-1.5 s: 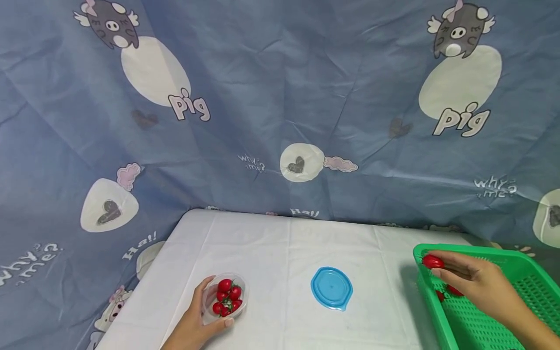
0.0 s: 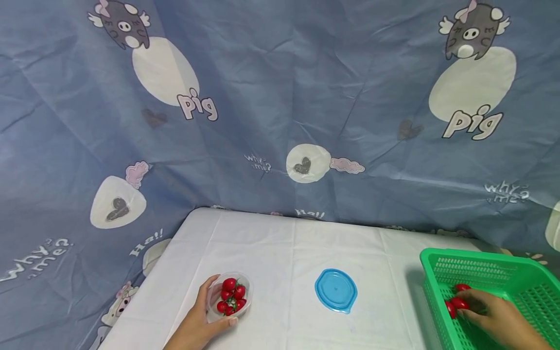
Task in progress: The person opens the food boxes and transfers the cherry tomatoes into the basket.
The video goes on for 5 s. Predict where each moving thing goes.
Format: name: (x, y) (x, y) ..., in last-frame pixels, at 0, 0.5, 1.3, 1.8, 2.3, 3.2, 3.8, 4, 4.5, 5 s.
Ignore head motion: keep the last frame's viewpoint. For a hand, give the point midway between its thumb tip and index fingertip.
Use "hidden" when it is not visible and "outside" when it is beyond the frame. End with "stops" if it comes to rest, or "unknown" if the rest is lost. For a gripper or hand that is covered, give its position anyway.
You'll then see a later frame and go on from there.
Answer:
red cherry tomato: (229, 284) (229, 284) (229, 284) (229, 284) (229, 284) (229, 284) (229, 284) (229, 284) (217, 297) (218, 296)
right hand: (448, 309) (449, 308) (457, 278) (428, 250) (367, 241) (263, 272) (223, 291) (221, 290) (213, 302) (211, 301)

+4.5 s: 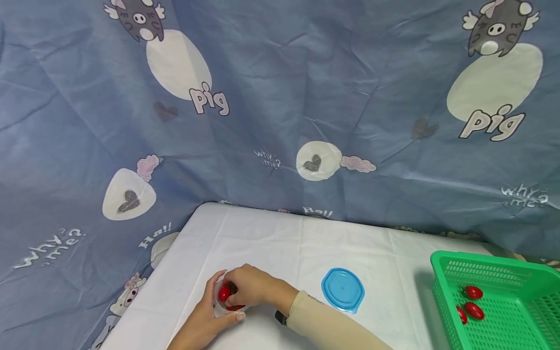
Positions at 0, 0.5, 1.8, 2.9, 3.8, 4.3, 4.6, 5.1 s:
red cherry tomato: (224, 293) (225, 291) (233, 286) (309, 254) (471, 272) (476, 285) (479, 293) (483, 305)
right hand: (220, 297) (218, 296) (224, 290) (300, 258) (457, 273) unknown

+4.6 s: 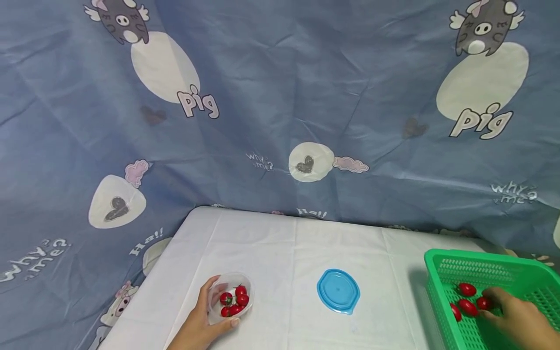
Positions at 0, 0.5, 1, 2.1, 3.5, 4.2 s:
red cherry tomato: (472, 292) (476, 303) stops

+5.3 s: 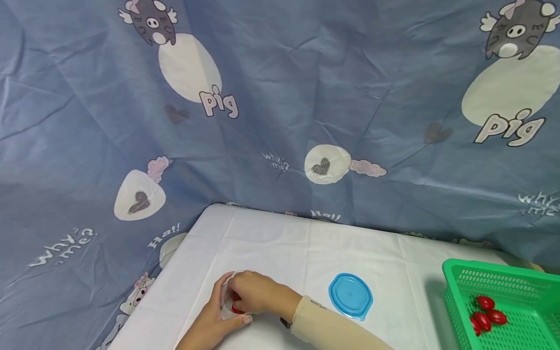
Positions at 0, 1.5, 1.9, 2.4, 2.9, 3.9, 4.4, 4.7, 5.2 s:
red cherry tomato: hidden (236, 280) (256, 269) (290, 262) (330, 251) (450, 251) (478, 293) (488, 304) (490, 311)
right hand: (229, 303) (227, 281) (246, 273) (280, 268) (321, 255) (437, 254) (462, 294) (473, 305) (474, 312)

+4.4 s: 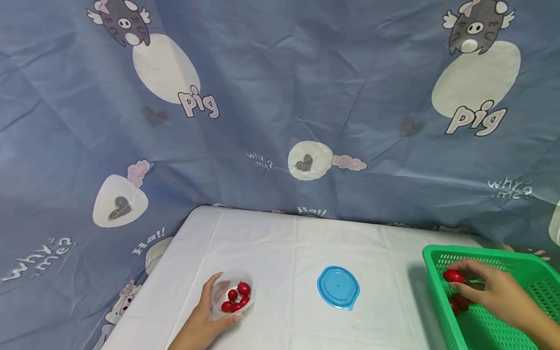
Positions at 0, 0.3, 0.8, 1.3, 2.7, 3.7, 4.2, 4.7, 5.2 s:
red cherry tomato: (453, 276) (464, 286) (465, 293) (461, 297) stops
right hand: (441, 278) (451, 288) (452, 295) (451, 301) (448, 252) (301, 254) (242, 279) (220, 288) (217, 302)

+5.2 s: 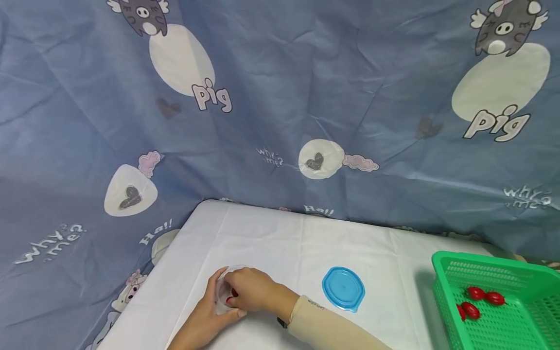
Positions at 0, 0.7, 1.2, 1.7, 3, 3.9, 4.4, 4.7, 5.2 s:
right hand: (222, 297) (224, 299) (222, 298) (224, 302) (233, 295) (235, 287) (222, 293) (226, 296) (235, 301)

